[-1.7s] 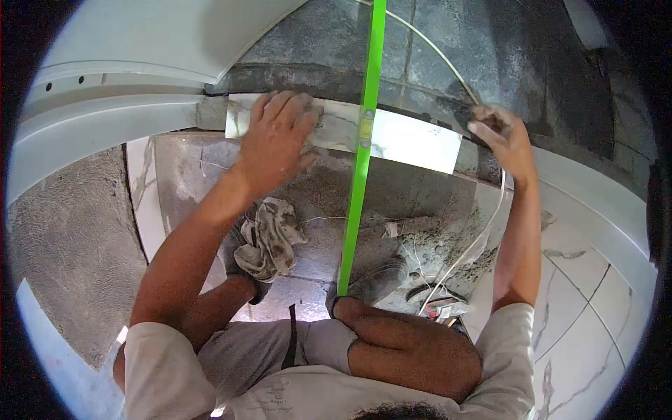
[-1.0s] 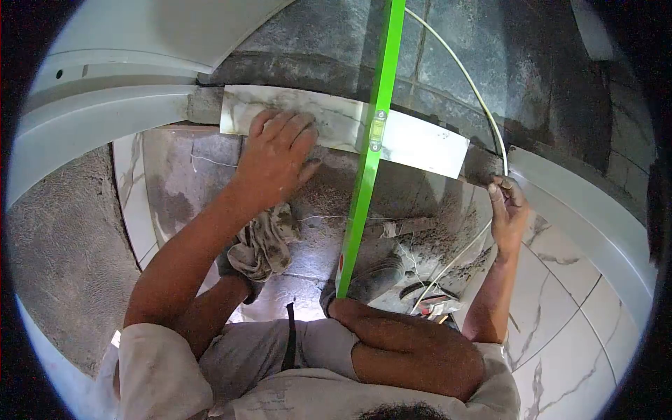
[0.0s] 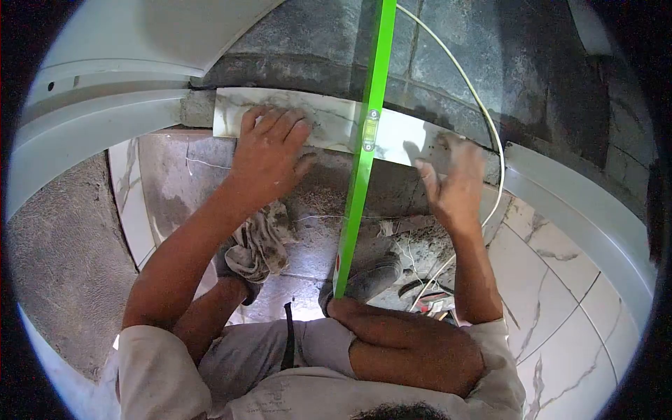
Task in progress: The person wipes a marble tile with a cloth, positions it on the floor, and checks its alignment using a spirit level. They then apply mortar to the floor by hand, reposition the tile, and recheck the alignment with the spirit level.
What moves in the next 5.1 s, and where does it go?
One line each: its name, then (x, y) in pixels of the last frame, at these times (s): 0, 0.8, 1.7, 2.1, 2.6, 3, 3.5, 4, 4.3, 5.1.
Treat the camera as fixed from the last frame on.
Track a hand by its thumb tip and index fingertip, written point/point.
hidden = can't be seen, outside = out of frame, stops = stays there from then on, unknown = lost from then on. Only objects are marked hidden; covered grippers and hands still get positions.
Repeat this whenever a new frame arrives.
green spirit level: (371, 130) (371, 130) (371, 130) (371, 130) (371, 130) (371, 130) (357, 123) (507, 184) (556, 219) (547, 173)
dirty white cloth: (259, 243) (259, 243) (224, 302) (238, 210) (276, 105) (163, 218) (188, 251) stops
left hand: (307, 160)/(307, 122) (305, 161)/(304, 122) (199, 294)/(209, 282) (225, 234)/(234, 212) (252, 139)/(261, 108) (144, 202)/(154, 194) (195, 235)/(190, 212) (270, 185)/(273, 150) (409, 197)/(440, 139) (410, 275)/(441, 253)
right hand: (426, 161)/(450, 135) (422, 166)/(452, 135) (389, 286)/(400, 241) (233, 261)/(258, 187) (247, 141)/(292, 102) (152, 256)/(159, 196) (334, 173)/(363, 152) (483, 206)/(514, 200) (535, 248)/(558, 232) (500, 253)/(517, 239)

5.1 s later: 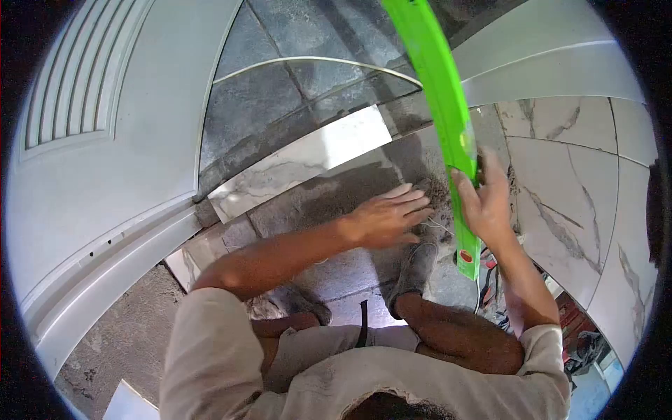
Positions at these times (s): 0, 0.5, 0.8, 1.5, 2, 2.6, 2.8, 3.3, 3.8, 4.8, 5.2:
green spirit level: (438, 68) (396, 68) (404, 56) (378, 60) stops
dirty white cloth: (262, 308) (262, 308) (256, 303) (262, 261) (347, 127) (220, 266) (318, 162) (213, 227) (243, 217) (322, 147) (218, 214)
left hand: (412, 242)/(428, 207) (250, 275)/(238, 266) (261, 306)/(243, 296) (244, 254)/(242, 226) (225, 235)/(219, 218) (169, 277)/(166, 266) (172, 274)/(174, 265) (183, 268)/(183, 260) (193, 258)/(194, 249) (185, 255)/(194, 258) (185, 256)/(196, 258)
right hand: (460, 172)/(470, 146) (396, 85)/(403, 61) (402, 63)/(409, 46) (257, 269)/(264, 229) (331, 149)/(344, 115) (226, 264)/(227, 218) (307, 170)/(334, 133) (235, 228)/(215, 205) (251, 232)/(238, 210) (334, 155)/(334, 120) (237, 221)/(224, 201)

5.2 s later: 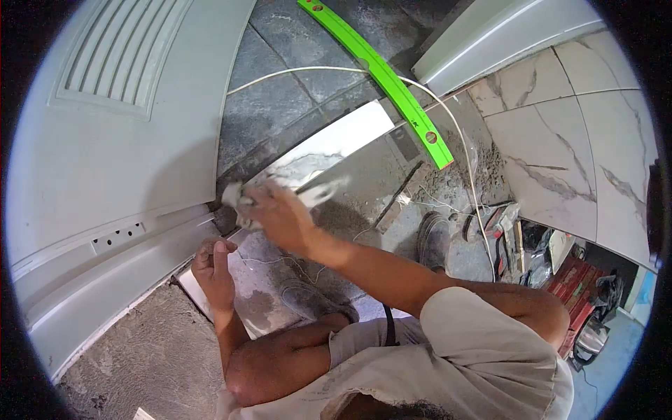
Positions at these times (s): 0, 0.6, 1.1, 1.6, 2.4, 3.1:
dirty white cloth: (250, 199) (290, 179) (295, 167) (320, 225) (351, 195) (355, 184)
left hand: (218, 242)/(228, 247) (214, 248)/(224, 252) (218, 248)/(221, 249) (226, 246)/(229, 246) (299, 194)/(299, 174) (303, 188)/(304, 168)
right hand: (265, 211)/(252, 193) (288, 200)/(271, 178) (300, 189)/(292, 159) (336, 205)/(350, 188) (358, 180)/(375, 174) (375, 159)/(391, 154)

